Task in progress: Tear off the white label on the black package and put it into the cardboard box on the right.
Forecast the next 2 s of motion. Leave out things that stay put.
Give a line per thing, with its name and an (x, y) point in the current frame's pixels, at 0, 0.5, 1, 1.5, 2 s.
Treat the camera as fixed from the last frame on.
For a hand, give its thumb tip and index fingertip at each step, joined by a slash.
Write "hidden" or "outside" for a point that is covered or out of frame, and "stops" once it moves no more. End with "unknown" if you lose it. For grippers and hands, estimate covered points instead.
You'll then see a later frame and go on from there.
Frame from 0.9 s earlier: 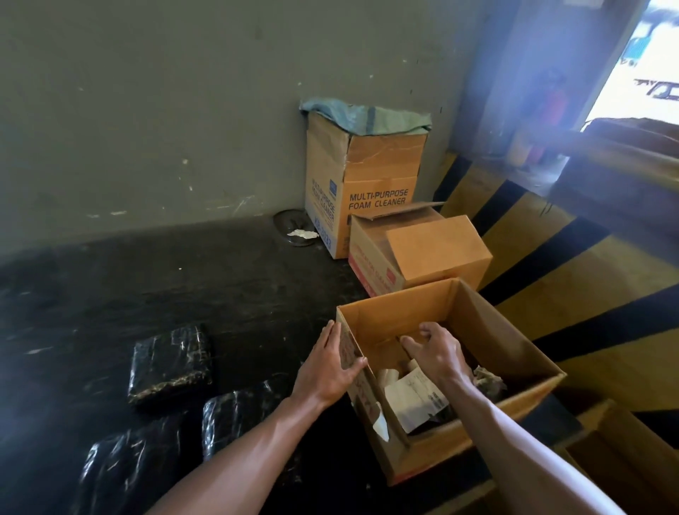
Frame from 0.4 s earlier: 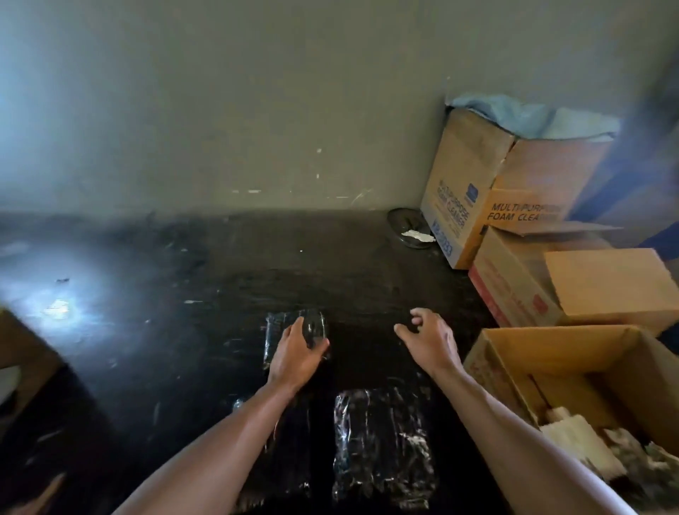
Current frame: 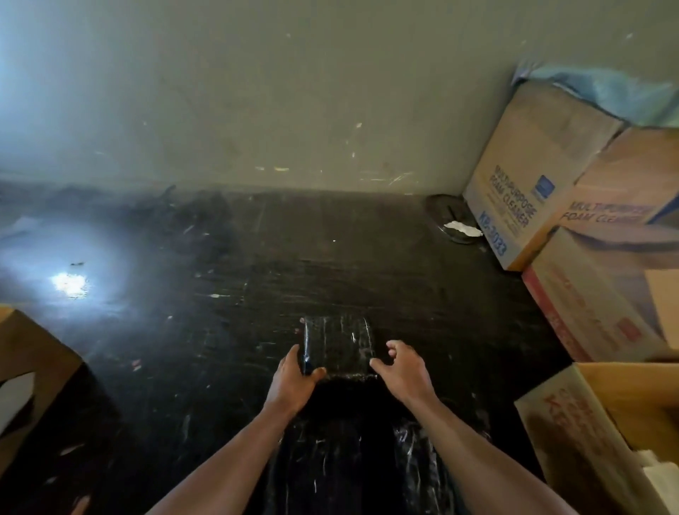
small black plastic-wrapped package: (338, 346) (337, 344) (336, 359) (327, 449) (323, 473)
left hand: (325, 371)/(300, 347) (329, 374)/(316, 336) (326, 398)/(312, 351) outside/(301, 451) outside/(290, 476)
right hand: (371, 358)/(387, 340) (350, 355)/(376, 339) (351, 381)/(382, 354) (348, 493)/(384, 444) outside/(383, 471)

